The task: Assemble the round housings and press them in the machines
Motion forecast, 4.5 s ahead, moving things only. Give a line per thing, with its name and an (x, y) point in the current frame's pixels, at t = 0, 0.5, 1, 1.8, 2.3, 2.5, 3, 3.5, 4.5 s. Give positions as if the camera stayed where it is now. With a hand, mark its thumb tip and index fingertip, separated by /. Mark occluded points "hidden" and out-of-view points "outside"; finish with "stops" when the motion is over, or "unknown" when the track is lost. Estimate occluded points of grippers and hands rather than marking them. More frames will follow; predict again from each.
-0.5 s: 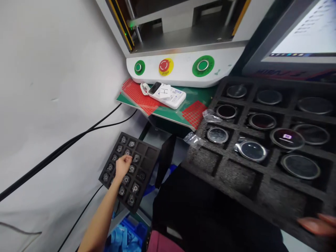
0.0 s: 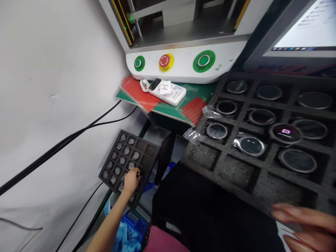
round black watch housing: (138, 175) (140, 184) stops
round black watch housing: hidden (246, 201) outside outside outside outside outside hidden hidden
left hand: (143, 171)/(141, 170) (259, 208)/(260, 200) outside outside outside outside outside unknown

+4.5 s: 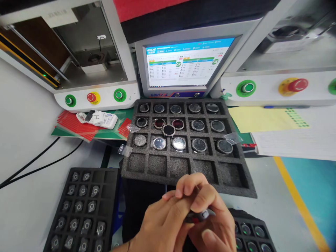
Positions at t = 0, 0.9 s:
round black watch housing: (198, 214) (189, 211)
left hand: (190, 224)/(201, 198) (182, 221)/(195, 193)
right hand: (208, 227)/(195, 213) (192, 220)/(185, 212)

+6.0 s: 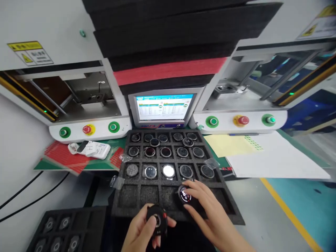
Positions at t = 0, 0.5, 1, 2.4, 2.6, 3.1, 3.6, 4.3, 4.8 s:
round black watch housing: (157, 219) (158, 216) (169, 229) (167, 237) (166, 240) (167, 247) (163, 238) (165, 240) (169, 242)
round black watch housing: (185, 194) (178, 190) stops
left hand: (158, 211)/(166, 217) (158, 213)/(160, 210) (165, 229)/(171, 220) (160, 237)/(169, 227) (158, 237)/(169, 229) (161, 242)/(171, 235) (158, 235)/(167, 227) (163, 239)/(169, 230) (169, 241)/(174, 234)
right hand: (191, 200)/(183, 192) (182, 199)/(179, 190) (178, 222)/(174, 224) (173, 227)/(174, 238) (172, 229)/(174, 239) (171, 234)/(179, 248) (173, 229)/(170, 236) (174, 234)/(178, 243) (180, 235)/(182, 233)

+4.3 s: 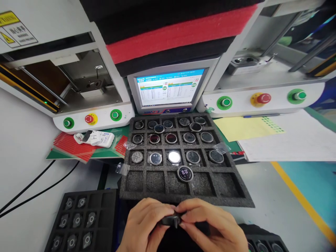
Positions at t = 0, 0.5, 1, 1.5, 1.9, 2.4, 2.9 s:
round black watch housing: (171, 220) (175, 223) (174, 220) (173, 209) (159, 169) (158, 164) (160, 164)
left hand: (169, 222)/(175, 214) (175, 224)/(180, 218) (171, 220)/(178, 214) (171, 212)/(176, 206) (159, 168)/(164, 166) (162, 154)/(163, 150) (160, 131)/(160, 124)
right hand: (181, 218)/(185, 226) (187, 219)/(189, 218) (183, 214)/(184, 222) (181, 204)/(185, 212) (201, 184)/(199, 180) (196, 130)/(191, 118) (194, 129)/(188, 120)

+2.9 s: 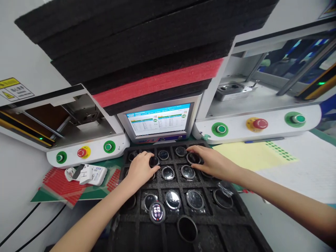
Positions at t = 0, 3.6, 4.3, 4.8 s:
round black watch housing: (193, 158) (230, 88) stops
round black watch housing: (153, 162) (86, 113) (84, 120) (84, 120)
round black watch housing: (157, 212) hidden (157, 212) outside
left hand: (156, 165)/(155, 157) (86, 112)/(86, 107) (151, 227)/(162, 213) outside
right hand: (193, 163)/(185, 153) (215, 97)/(217, 99) (161, 144)/(164, 140) outside

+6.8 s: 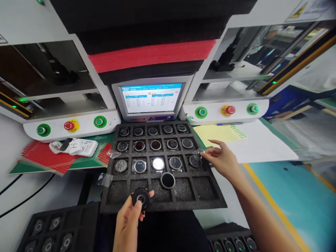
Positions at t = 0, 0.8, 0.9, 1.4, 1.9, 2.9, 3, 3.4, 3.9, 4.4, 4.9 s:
round black watch housing: (141, 199) (153, 207) (153, 208) (159, 201) (160, 204) (116, 195) (118, 195) (121, 192) stops
round black watch housing: (167, 181) (167, 181) (167, 181) (167, 181) (167, 181) (167, 181) (167, 181) (167, 181) (170, 174) (175, 205) (174, 217)
clear plastic film piece: (200, 153) (173, 220) (172, 221) (171, 215) (165, 210) hidden hidden hidden hidden hidden hidden
left hand: (142, 196)/(146, 193) (159, 200)/(160, 205) (159, 200)/(162, 208) (154, 202)/(167, 198) (164, 210)/(165, 197) (117, 198)/(119, 193) (121, 199)/(121, 193) (121, 196)/(123, 193) (165, 180)/(171, 173) (178, 209)/(179, 206) (173, 222)/(178, 212)
right hand: (201, 147)/(208, 142) (179, 206)/(187, 198) (178, 206)/(186, 201) (180, 203)/(188, 192) (170, 205)/(180, 194) (187, 200)/(193, 191) (189, 198)/(193, 191) (199, 196)/(201, 192) (213, 198)/(216, 194) (187, 208)/(195, 197) (187, 219)/(200, 207)

